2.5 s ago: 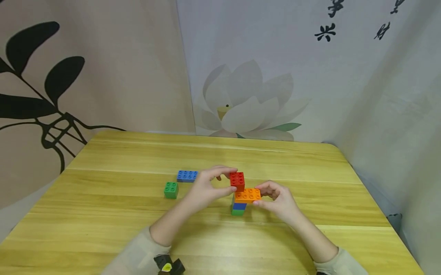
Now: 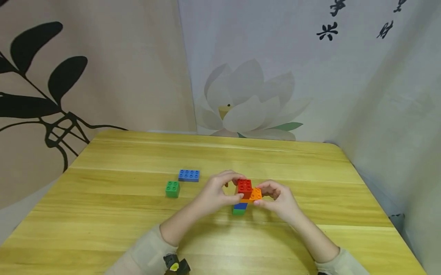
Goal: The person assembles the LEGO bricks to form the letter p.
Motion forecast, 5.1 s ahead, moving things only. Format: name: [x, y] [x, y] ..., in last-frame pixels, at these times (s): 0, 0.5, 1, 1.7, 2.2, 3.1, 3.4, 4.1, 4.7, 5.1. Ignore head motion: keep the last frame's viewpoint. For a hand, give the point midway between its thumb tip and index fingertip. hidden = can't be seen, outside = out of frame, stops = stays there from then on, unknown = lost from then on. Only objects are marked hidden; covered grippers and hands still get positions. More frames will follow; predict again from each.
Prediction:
green square brick: [172, 189] [172, 189] [172, 189] [172, 189] [174, 188] [173, 189] [174, 189] [183, 184] [201, 178] [209, 174]
left hand: [241, 188] [231, 187] [206, 187] [177, 185] [173, 185] [170, 186] [172, 185] [181, 181] [198, 175] [207, 172]

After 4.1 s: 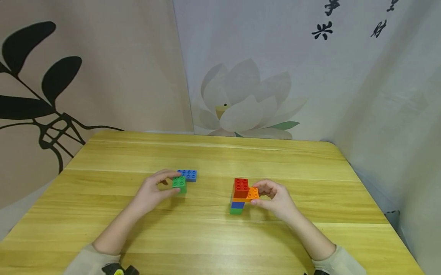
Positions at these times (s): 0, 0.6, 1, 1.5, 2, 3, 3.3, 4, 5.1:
green square brick: [179, 184] [197, 178] [205, 174] [221, 173] [237, 172] [257, 181] [258, 184] [259, 187] [261, 190]
left hand: [177, 181] [195, 175] [204, 172] [219, 171] [235, 170] [256, 179] [256, 183] [257, 186] [257, 189]

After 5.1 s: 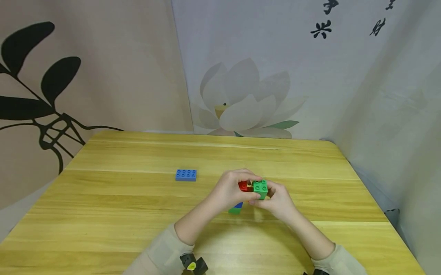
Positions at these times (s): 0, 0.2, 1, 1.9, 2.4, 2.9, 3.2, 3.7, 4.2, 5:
left hand: [257, 188] [257, 189] [257, 185] [226, 164] [209, 160] [198, 158] [192, 162] [187, 168] [186, 172] [189, 172]

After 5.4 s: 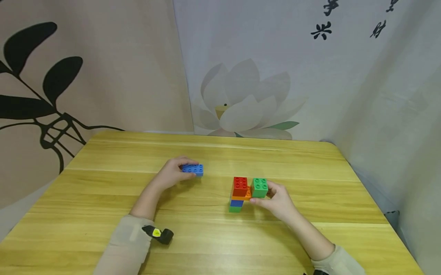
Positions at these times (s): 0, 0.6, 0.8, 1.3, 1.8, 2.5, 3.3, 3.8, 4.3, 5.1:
light blue long brick: [193, 170] [200, 167] [203, 167] [211, 167] [220, 172] [237, 174] [242, 177] [244, 178] stops
left hand: [194, 169] [203, 167] [207, 167] [215, 168] [227, 171] [243, 174] [248, 178] stops

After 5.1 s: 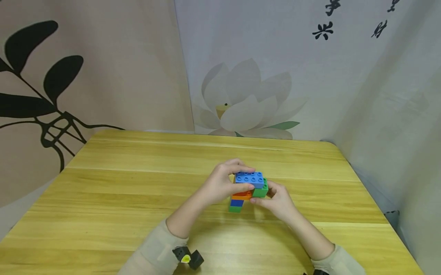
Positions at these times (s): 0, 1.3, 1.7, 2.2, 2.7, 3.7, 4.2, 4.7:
red square brick: [241, 194] [241, 194] [241, 194] [241, 194] [242, 192] [240, 184] [238, 177] [232, 175]
green square brick: [261, 191] [261, 191] [261, 191] [261, 191] [261, 191] [259, 183] [256, 176] [250, 175]
light blue long brick: [249, 180] [248, 181] [249, 180] [248, 180] [249, 180] [246, 170] [244, 163] [239, 163]
left hand: [251, 179] [250, 181] [251, 181] [242, 178] [237, 180] [234, 170] [231, 163] [227, 162]
right hand: [247, 191] [246, 191] [247, 191] [246, 191] [246, 191] [246, 185] [249, 175] [246, 176]

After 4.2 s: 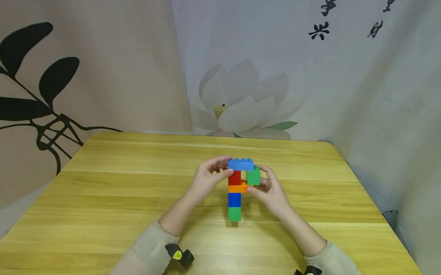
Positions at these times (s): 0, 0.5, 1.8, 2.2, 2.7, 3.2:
green square brick: [253, 176] [248, 176] [246, 179] stops
light blue long brick: [241, 164] [236, 164] [235, 168] stops
left hand: [228, 164] [224, 163] [225, 170] stops
right hand: [246, 176] [243, 177] [242, 182] stops

